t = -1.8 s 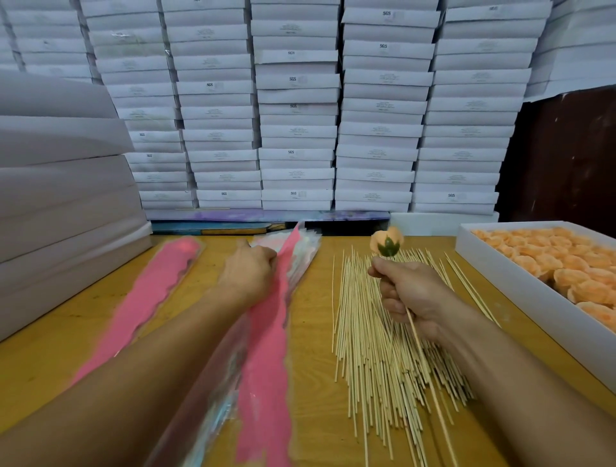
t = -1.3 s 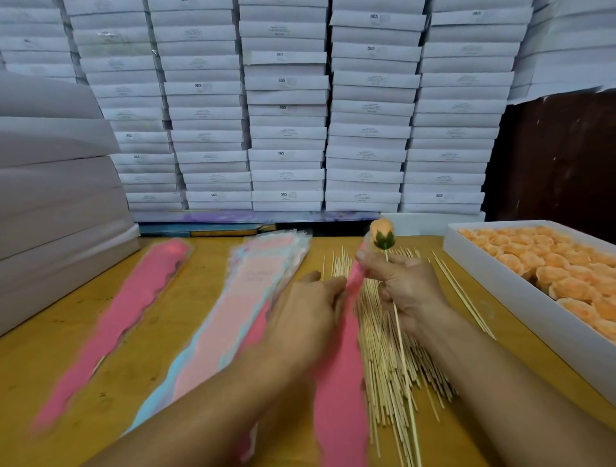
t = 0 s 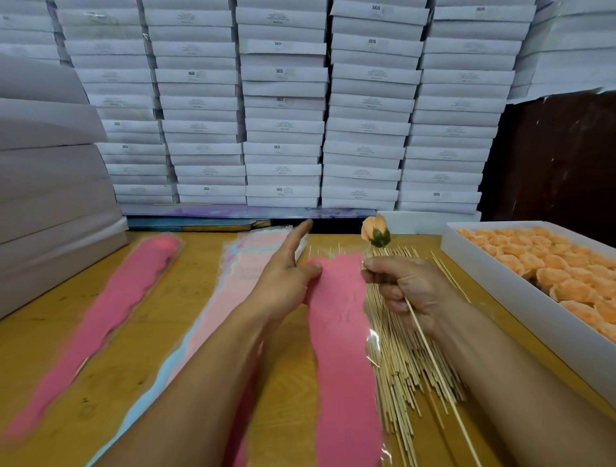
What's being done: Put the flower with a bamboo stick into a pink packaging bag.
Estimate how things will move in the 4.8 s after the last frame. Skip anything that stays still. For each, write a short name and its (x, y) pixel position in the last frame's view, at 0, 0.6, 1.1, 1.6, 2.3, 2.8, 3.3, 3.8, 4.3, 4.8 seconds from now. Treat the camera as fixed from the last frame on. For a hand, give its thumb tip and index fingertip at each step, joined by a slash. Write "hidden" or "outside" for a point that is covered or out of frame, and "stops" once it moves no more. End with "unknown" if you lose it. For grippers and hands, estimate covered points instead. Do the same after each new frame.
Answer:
orange flower on a bamboo stick: (375, 231) (367, 236) (360, 244) (374, 246) (424, 181) (419, 185) (365, 194) (348, 231) (354, 235) (354, 255)
bright pink packaging bag: (344, 366) (363, 380) (337, 380) (322, 382) (287, 382) (286, 382) (317, 386) (330, 381) (347, 386) (350, 387)
left hand: (315, 265)/(316, 221) (320, 273)/(313, 270) (321, 271)/(320, 270) (314, 273)/(317, 276) (323, 287)/(327, 281) (323, 287)/(326, 281) (330, 282)/(331, 276) (334, 277)/(333, 274) (342, 287)/(344, 283) (346, 284)/(348, 282)
right hand: (362, 265)/(367, 270) (358, 276)/(361, 279) (354, 285)/(357, 286) (388, 267)/(381, 274) (398, 199)/(391, 200) (397, 205)/(390, 207) (348, 222)/(340, 228) (340, 265)/(337, 263) (357, 230)/(344, 245) (354, 251)/(341, 260)

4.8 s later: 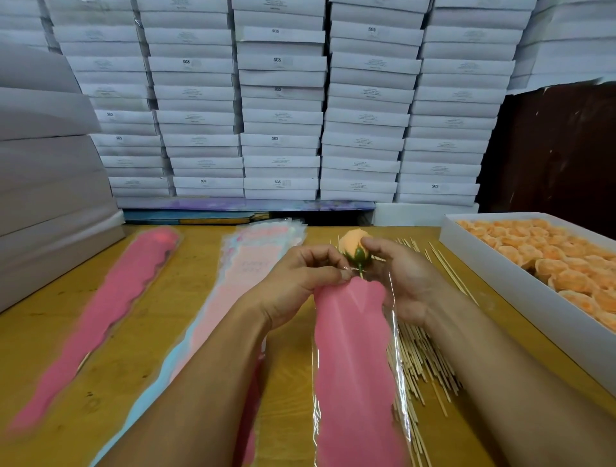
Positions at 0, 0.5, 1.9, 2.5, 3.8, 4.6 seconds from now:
orange flower on a bamboo stick: (356, 247) (351, 266) (299, 256) (345, 221) (365, 217) (365, 220)
bright pink packaging bag: (355, 377) (370, 379) (326, 375) (357, 377) (340, 362) (336, 360)
left hand: (350, 276)/(352, 274) (342, 260)/(339, 261) (281, 237)/(282, 237) (291, 235)/(281, 231) (337, 201)/(333, 207) (328, 221)/(303, 236)
right hand: (356, 243)/(343, 252) (362, 222)/(341, 254) (327, 335)/(350, 346) (351, 281)/(358, 283) (354, 269)/(362, 278) (352, 267)/(361, 278)

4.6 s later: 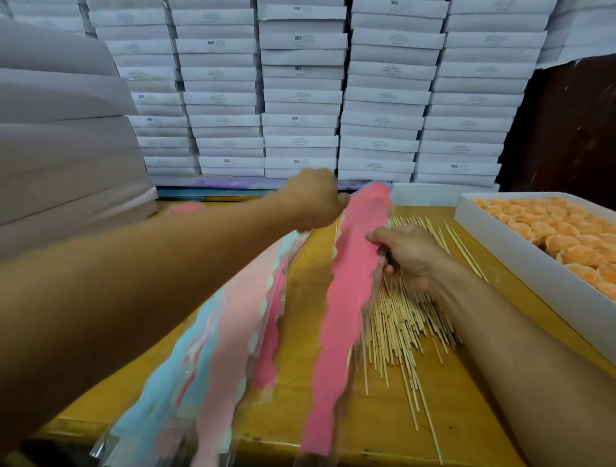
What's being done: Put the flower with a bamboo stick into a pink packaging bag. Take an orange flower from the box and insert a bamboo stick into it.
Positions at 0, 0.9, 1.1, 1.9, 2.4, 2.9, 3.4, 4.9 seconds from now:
orange flower on a bamboo stick: (377, 194) (231, 170) (190, 185) (183, 213) (192, 208) stops
bright pink packaging bag: (345, 308) (160, 269) (122, 271) (118, 290) (159, 241) stops
left hand: (342, 194)/(319, 207) (208, 240)/(203, 227) (166, 248)/(161, 232) (142, 259)/(110, 240) (333, 195)/(328, 197) (352, 229)/(348, 226) (358, 230)/(354, 224) (363, 231)/(361, 230)
right hand: (364, 237)/(372, 246) (364, 229)/(355, 245) (363, 235)/(354, 246) (364, 237)/(356, 247) (367, 235)/(360, 245) (375, 233)/(370, 238) (479, 195)/(470, 197) (569, 236)/(591, 229)

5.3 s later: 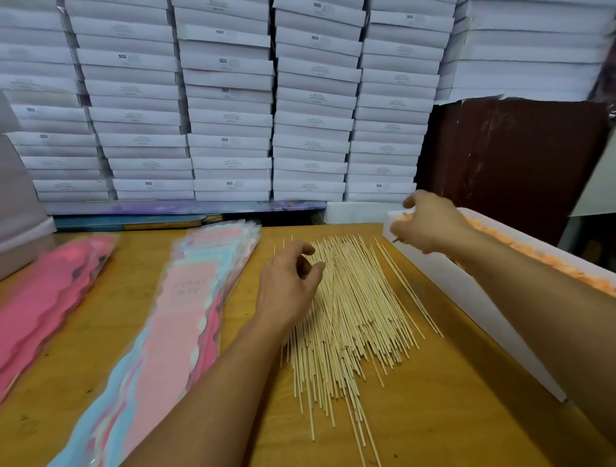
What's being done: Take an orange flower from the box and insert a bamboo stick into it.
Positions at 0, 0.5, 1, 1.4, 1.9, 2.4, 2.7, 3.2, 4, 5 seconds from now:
orange flower head: (402, 225) (330, 257) (302, 247) (294, 247) (293, 247) (281, 239) (264, 228) (262, 221) (267, 223) (267, 224)
bamboo stick: hidden hidden hidden hidden (350, 312) (361, 318) (337, 330) (348, 331) stops
left hand: (322, 261)/(315, 250) (336, 274)/(334, 248) (303, 248)/(291, 236) (295, 247)/(282, 241) (293, 248)/(289, 247) (282, 240)/(285, 243) (267, 227)/(277, 231) (260, 219)/(272, 225) (266, 222)/(275, 227) (268, 224)/(275, 228)
right hand: (393, 226)/(405, 203) (318, 262)/(334, 245) (319, 265)/(338, 263) (337, 269)/(341, 273) (336, 267)/(336, 272) (333, 259)/(321, 257) (311, 258)/(293, 267) (294, 259)/(275, 227) (295, 263)/(276, 230) (298, 264)/(278, 230)

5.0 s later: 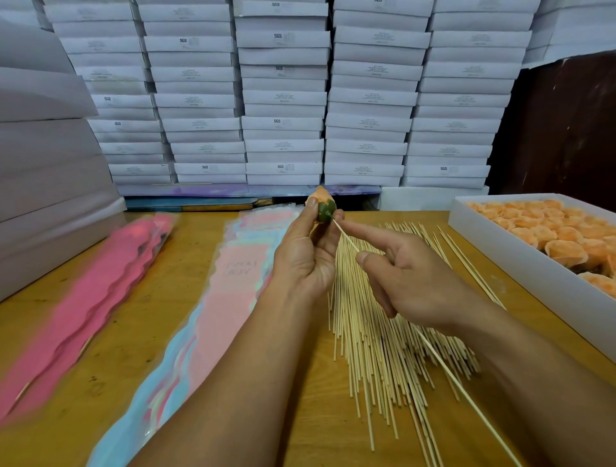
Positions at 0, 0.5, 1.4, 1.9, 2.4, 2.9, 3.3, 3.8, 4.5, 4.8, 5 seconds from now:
bamboo stick: (420, 334) (421, 334) (424, 335) (423, 335) (424, 335) (423, 337) (425, 337) (428, 337) (432, 338) (438, 339) (437, 341)

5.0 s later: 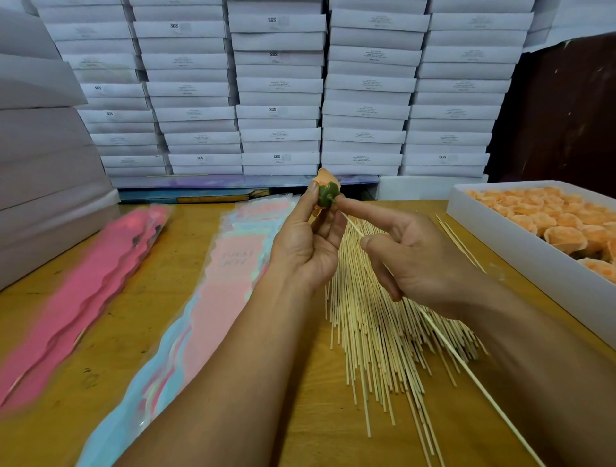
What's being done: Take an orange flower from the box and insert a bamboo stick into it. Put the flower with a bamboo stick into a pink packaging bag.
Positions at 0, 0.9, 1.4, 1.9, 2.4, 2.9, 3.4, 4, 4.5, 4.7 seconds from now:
orange flower head: (326, 188) (329, 184) (332, 183) (332, 184) (324, 194) (342, 190) (375, 187) (365, 196) stops
bamboo stick: (434, 327) (446, 323) (455, 324) (456, 324) (425, 328) (457, 316) (446, 308) (455, 327) (455, 331) (455, 332)
pale pink packaging bag: (214, 313) (214, 313) (214, 313) (214, 313) (214, 313) (214, 313) (214, 313) (198, 311) (192, 312) (180, 303)
left hand: (327, 187)/(332, 194) (329, 183)/(338, 189) (330, 184)/(340, 188) (332, 183)/(340, 188) (326, 190)/(320, 190) (327, 194)/(328, 202) (312, 218)/(314, 226) (254, 254)/(239, 258) (246, 239)/(236, 244) (247, 214)/(246, 218)
right hand: (363, 238)/(331, 192) (370, 232)/(339, 187) (372, 232)/(341, 188) (374, 232)/(342, 189) (354, 234)/(337, 217) (375, 227)/(358, 231) (395, 220)/(381, 223) (386, 225)/(373, 227) stops

